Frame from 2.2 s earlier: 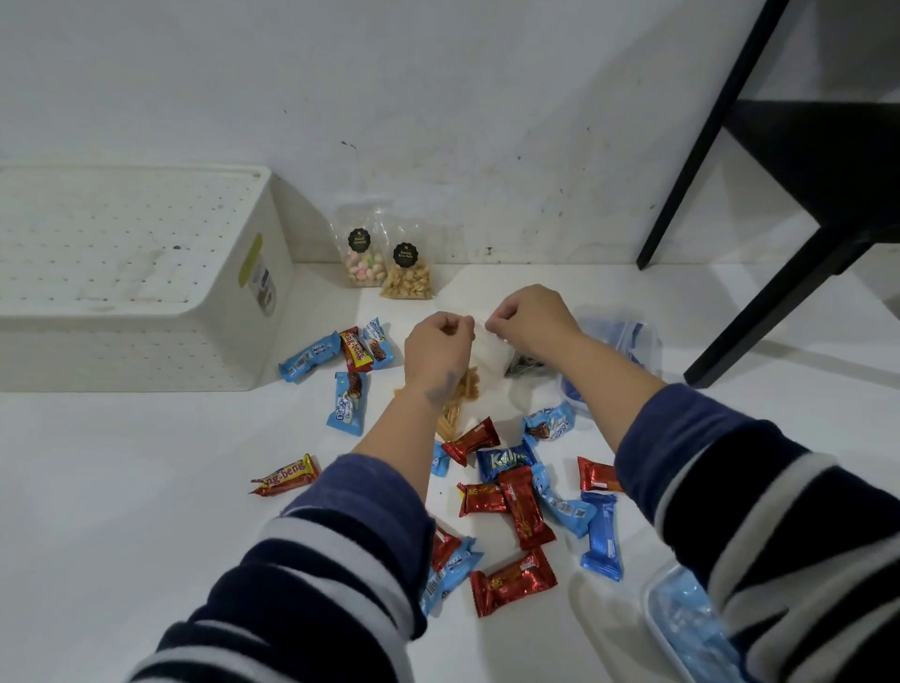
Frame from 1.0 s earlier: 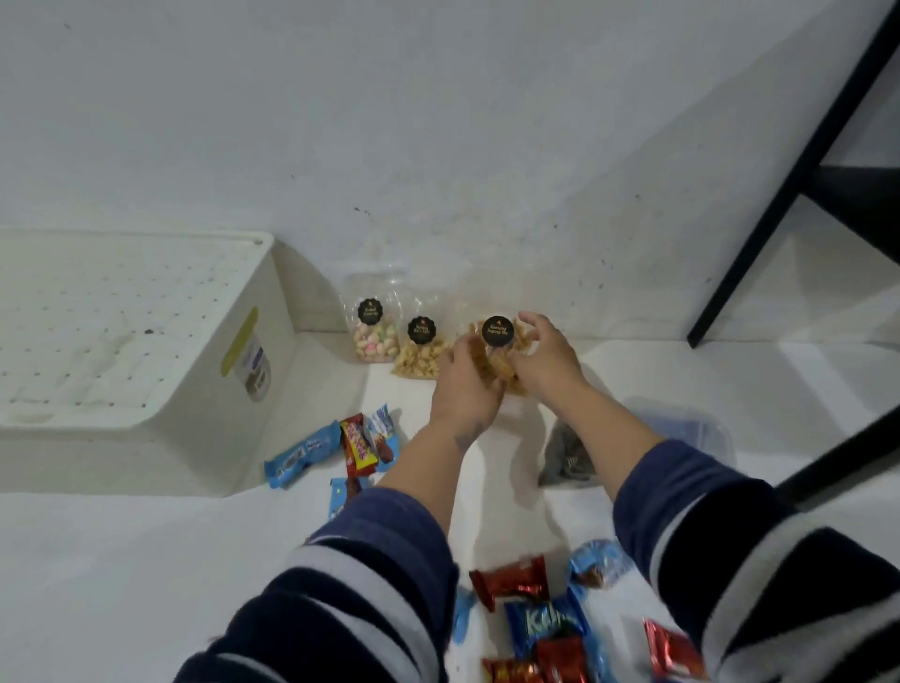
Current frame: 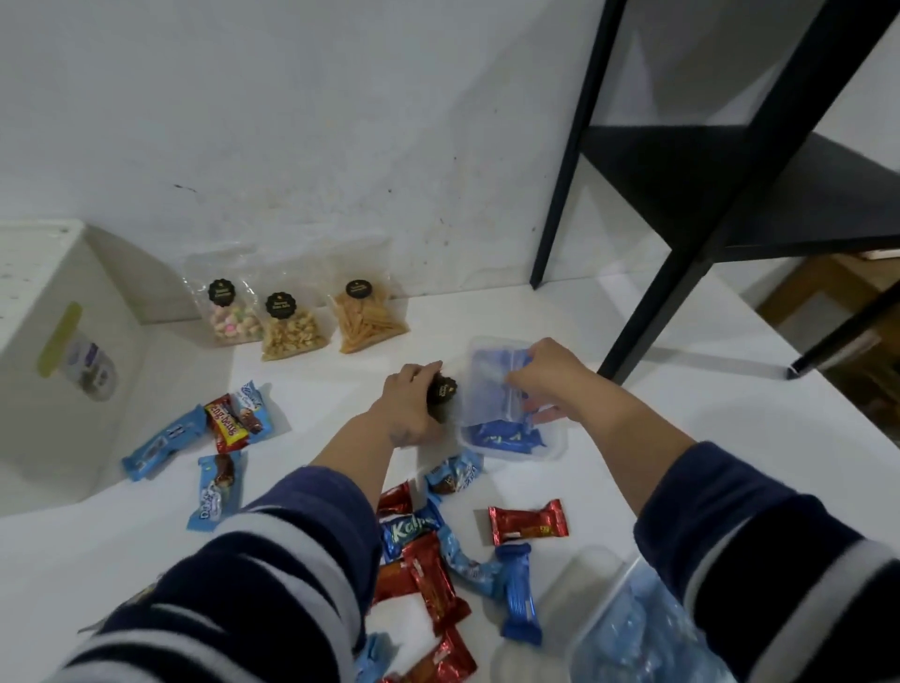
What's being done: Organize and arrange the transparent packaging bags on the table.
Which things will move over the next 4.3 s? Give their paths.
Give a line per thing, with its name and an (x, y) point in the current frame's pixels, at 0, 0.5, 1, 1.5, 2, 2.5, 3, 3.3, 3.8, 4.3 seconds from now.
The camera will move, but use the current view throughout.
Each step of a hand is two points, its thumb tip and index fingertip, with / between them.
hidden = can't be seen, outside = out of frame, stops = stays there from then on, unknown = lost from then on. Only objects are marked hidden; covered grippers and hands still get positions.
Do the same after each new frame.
clear bag of dark striped cookies: (442, 394) (390, 427) (382, 441) (384, 442) (386, 439) (386, 443) stops
left hand: (448, 427)/(436, 360) (410, 457)/(365, 377) (390, 440)/(361, 390) (392, 439)/(360, 393) (392, 441)/(358, 395) stops
right hand: (512, 386)/(519, 381) (452, 359)/(438, 342) (463, 373)/(456, 371) (453, 363)/(454, 373) (437, 355)/(438, 358) (411, 353)/(417, 365) (413, 344)/(410, 350) (396, 341)/(403, 346) (389, 344)/(392, 353) (399, 361)/(411, 365)

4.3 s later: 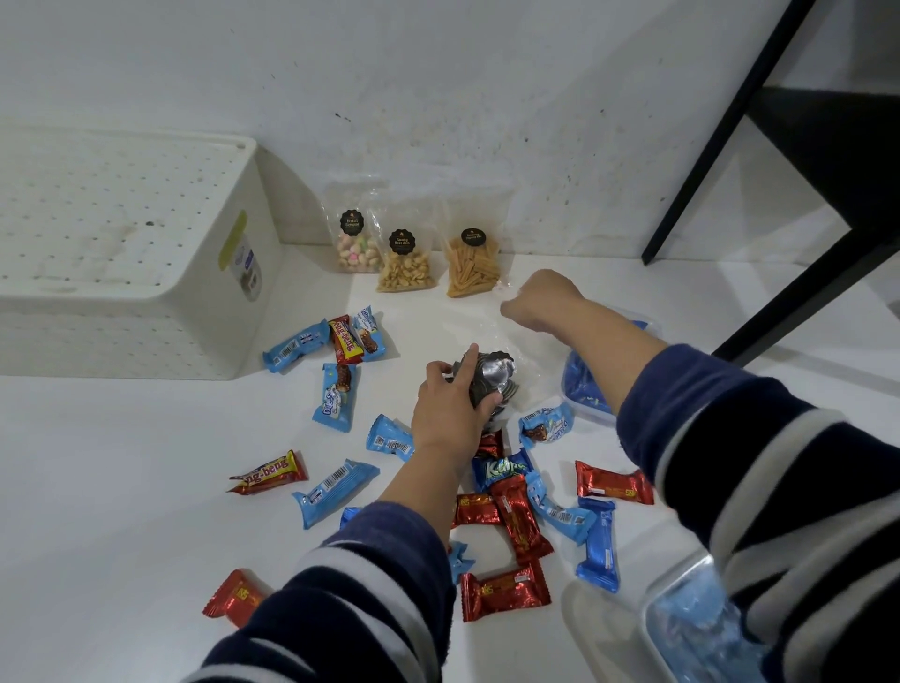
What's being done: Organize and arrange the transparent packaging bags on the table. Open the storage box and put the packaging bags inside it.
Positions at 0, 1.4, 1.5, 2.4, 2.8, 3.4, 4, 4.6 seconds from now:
clear bag of dark striped cookies: (494, 379) (501, 385) (504, 386) (524, 279) (541, 259) (530, 270) stops
white perforated storage box lid: (94, 211) (94, 211) (94, 211) (94, 211) (94, 211) (94, 211) (94, 211) (142, 211)
left hand: (494, 388)/(470, 339) (502, 315)/(514, 333) (499, 312)/(512, 328) (525, 296)/(508, 259) (536, 277)/(520, 238) (384, 214)/(386, 204) outside outside
right hand: (515, 307)/(528, 312) (540, 320)/(533, 328) (545, 320)/(527, 325) (547, 276)/(546, 236) (559, 260)/(557, 220) (446, 222)/(432, 203) (128, 228)/(196, 187) (117, 231)/(208, 188)

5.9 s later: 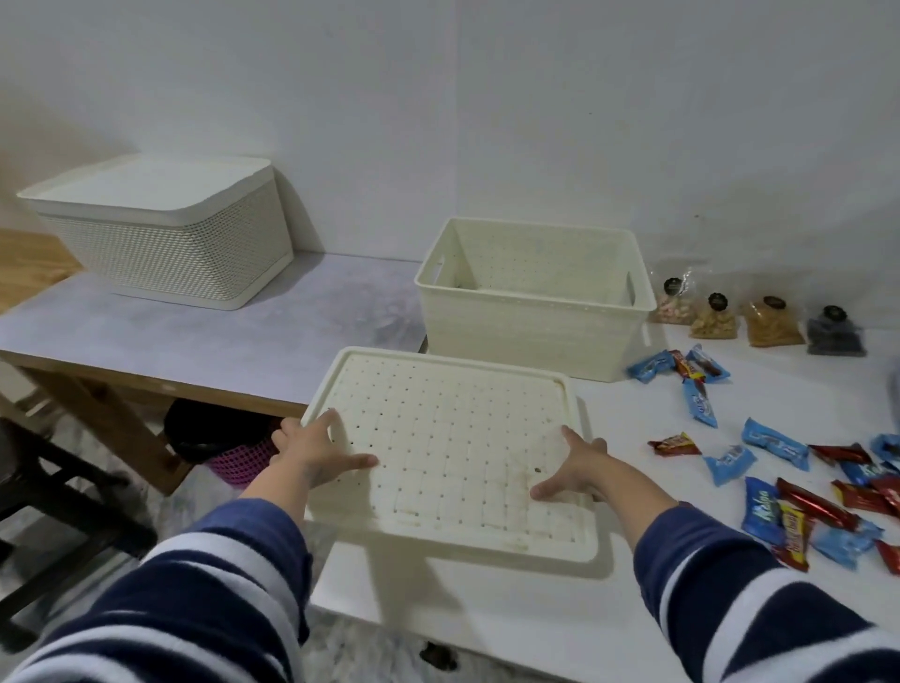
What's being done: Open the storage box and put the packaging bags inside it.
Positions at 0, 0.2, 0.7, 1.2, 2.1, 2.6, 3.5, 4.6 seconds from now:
clear bag of pastel marshmallows: (674, 301) (674, 301) (674, 301) (674, 301) (676, 299) (670, 304) (574, 223) (477, 285)
clear bag of golden nut snacks: (716, 317) (716, 317) (716, 317) (716, 317) (712, 319) (704, 324) (642, 243) (512, 292)
white perforated storage box lid: (450, 448) (450, 456) (511, 454) stops
left hand: (380, 455)/(338, 416) (368, 445)/(338, 410) (401, 429)/(388, 388) (633, 399)/(624, 383) (678, 310)/(664, 283) (662, 317)/(670, 276) (564, 230)/(564, 185) (471, 281)/(467, 258)
right hand: (529, 498)/(567, 423) (508, 491)/(550, 428) (540, 443)/(566, 418) (697, 424)/(714, 409) (733, 321)/(735, 287) (728, 323)/(728, 286) (664, 240)/(673, 199) (518, 290)/(529, 263)

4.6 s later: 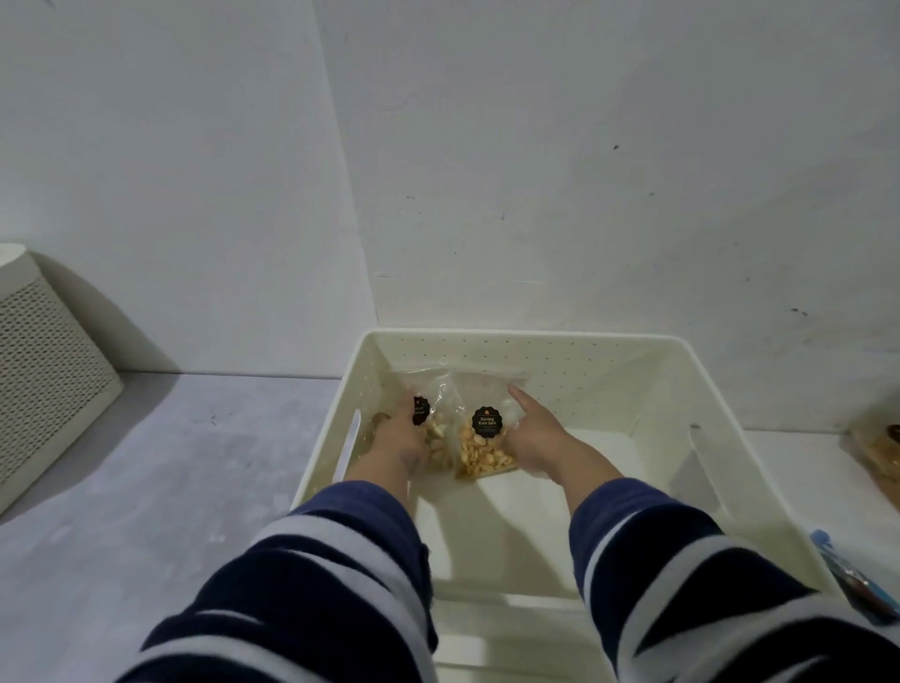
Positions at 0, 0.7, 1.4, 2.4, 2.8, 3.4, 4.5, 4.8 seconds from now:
clear bag of orange snack sticks: (880, 453) (880, 453) (880, 453) (880, 453) (899, 458) outside (550, 465) (553, 444)
clear bag of dark striped cookies: outside outside outside outside outside outside (667, 438) (618, 423)
left hand: (415, 433)/(405, 385) (596, 509)/(613, 469) outside outside outside/(861, 420) outside/(880, 416) (548, 490)/(501, 387) (536, 465)/(515, 384)
right hand: (498, 448)/(509, 387) (689, 544)/(666, 467) outside outside outside outside (723, 426)/(690, 358) (660, 409)/(637, 376)

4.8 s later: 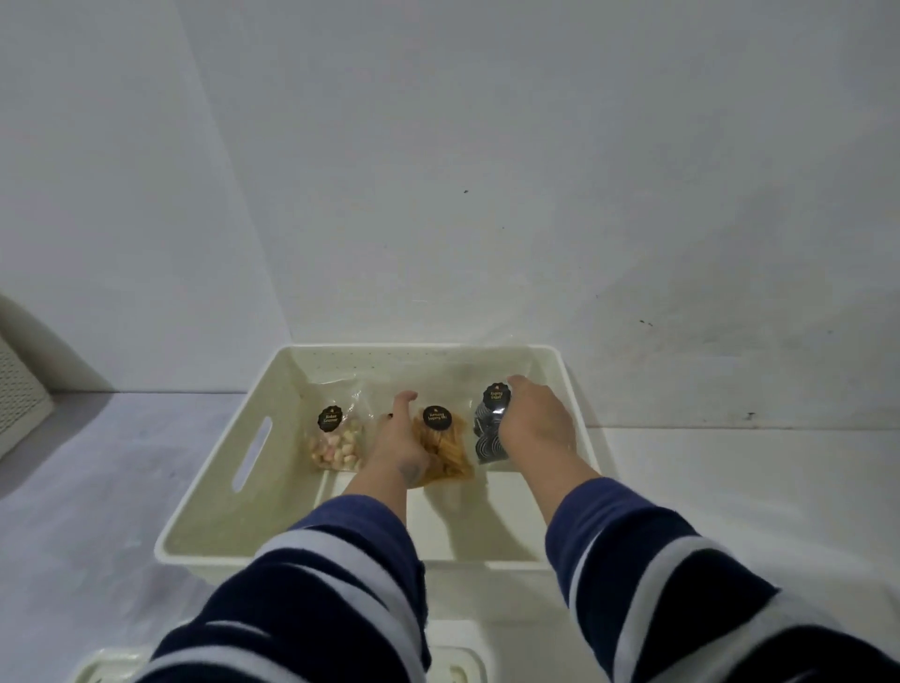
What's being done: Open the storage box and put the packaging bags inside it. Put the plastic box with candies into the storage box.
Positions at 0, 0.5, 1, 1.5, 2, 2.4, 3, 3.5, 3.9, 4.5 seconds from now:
left hand: (428, 462)/(414, 391) (426, 443)/(433, 387) (464, 460)/(468, 428) (857, 633)/(812, 570) outside outside outside outside outside outside
right hand: (525, 407)/(513, 380) (512, 423)/(511, 399) (560, 452)/(536, 410) outside outside outside outside outside outside outside

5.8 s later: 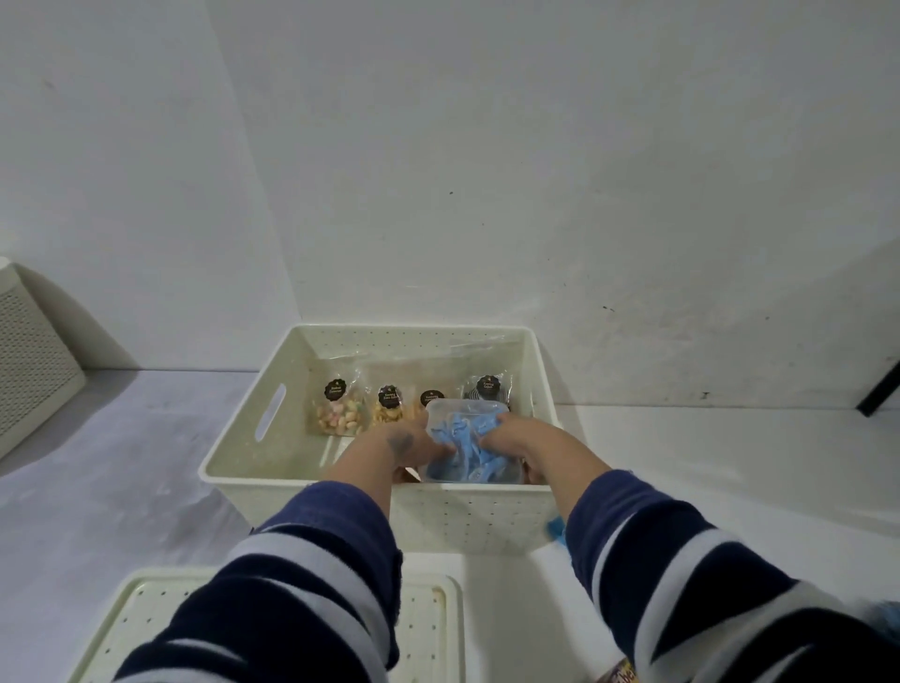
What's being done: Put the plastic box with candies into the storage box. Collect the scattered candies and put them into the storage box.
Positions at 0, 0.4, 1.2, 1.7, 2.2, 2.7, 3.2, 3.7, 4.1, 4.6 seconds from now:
clear plastic box of light blue candies: (468, 444) (494, 442) (493, 433) stops
handful of light blue and red wrapped candies: outside outside outside outside outside outside (764, 667) (765, 673) (751, 666) (740, 599)
handful of red and blue wrapped candies: outside outside outside outside outside outside (888, 672) (878, 681) outside outside
left hand: (452, 446)/(429, 410) (473, 468)/(458, 428) (742, 512)/(690, 456) outside/(792, 678) outside outside/(812, 679) outside/(799, 627) outside/(794, 659) outside/(761, 669) outside/(776, 660)
right hand: (482, 439)/(495, 435) (486, 395)/(492, 385) (796, 558)/(770, 503) outside outside outside outside/(844, 619) outside/(865, 672) outside/(895, 663) outside

